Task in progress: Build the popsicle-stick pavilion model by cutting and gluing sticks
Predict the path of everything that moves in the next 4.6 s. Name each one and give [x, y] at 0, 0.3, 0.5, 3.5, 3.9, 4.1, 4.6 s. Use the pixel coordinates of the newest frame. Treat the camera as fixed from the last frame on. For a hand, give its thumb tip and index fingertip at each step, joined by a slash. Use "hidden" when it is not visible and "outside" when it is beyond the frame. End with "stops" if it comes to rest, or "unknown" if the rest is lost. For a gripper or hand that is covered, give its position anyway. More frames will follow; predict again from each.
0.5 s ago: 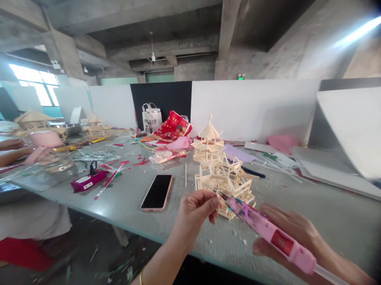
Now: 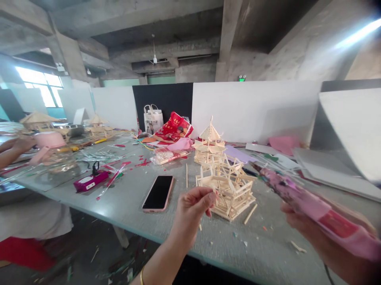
pink hot glue gun: [313, 210] [275, 236] hidden [287, 192] stops
thin wooden stick: [213, 198] [213, 192] [211, 188] [228, 159] stops
left hand: [216, 194]/[218, 197] [212, 189]/[216, 192] [208, 185]/[213, 186] [224, 157]/[224, 158] [223, 158]/[224, 160] stops
right hand: [284, 213]/[284, 196] [263, 245]/[262, 227] unknown

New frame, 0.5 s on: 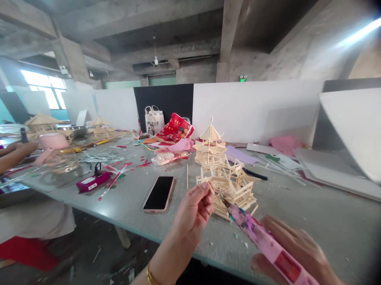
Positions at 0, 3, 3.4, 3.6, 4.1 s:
thin wooden stick: [211, 188] [228, 160] stops
left hand: [208, 185]/[213, 187] [224, 157]/[224, 159] [223, 159]/[224, 161] stops

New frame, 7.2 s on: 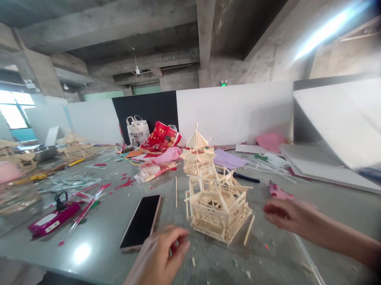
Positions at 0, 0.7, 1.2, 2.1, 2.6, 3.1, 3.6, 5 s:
thin wooden stick: [249, 230] [249, 230] [249, 230] [249, 229] [254, 244] [190, 236] [168, 163] [221, 149]
left hand: [189, 244]/[192, 240] [193, 224]/[189, 214] [192, 218]/[190, 209] [176, 235]/[171, 222] [196, 249]/[196, 236] [190, 235]/[196, 234] [176, 161]/[178, 164] [222, 140]/[221, 145]
right hand: [264, 215]/[266, 214] [244, 206]/[246, 209] [255, 220]/[250, 224] [260, 222]/[250, 220] [274, 249]/[276, 253] [222, 264]/[225, 272] [298, 125]/[299, 123] [231, 156]/[232, 167]

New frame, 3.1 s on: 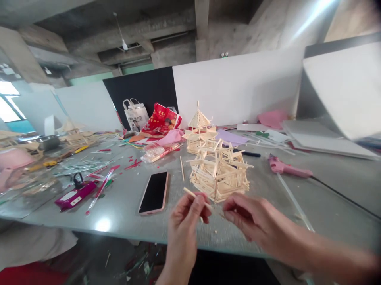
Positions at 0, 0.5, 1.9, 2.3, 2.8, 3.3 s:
thin wooden stick: [199, 199] [178, 137] [226, 121] [227, 115] [244, 120] [220, 136]
left hand: [201, 197]/[205, 196] [182, 135]/[184, 139] [227, 113]/[226, 118] [229, 110]/[230, 114] [239, 121]/[243, 128] [223, 123]/[221, 130]
right hand: [229, 216]/[231, 221] [311, 85]/[312, 84] [236, 129]/[237, 140] [248, 119]/[245, 124] [250, 118]/[246, 113] [243, 122]/[241, 124]

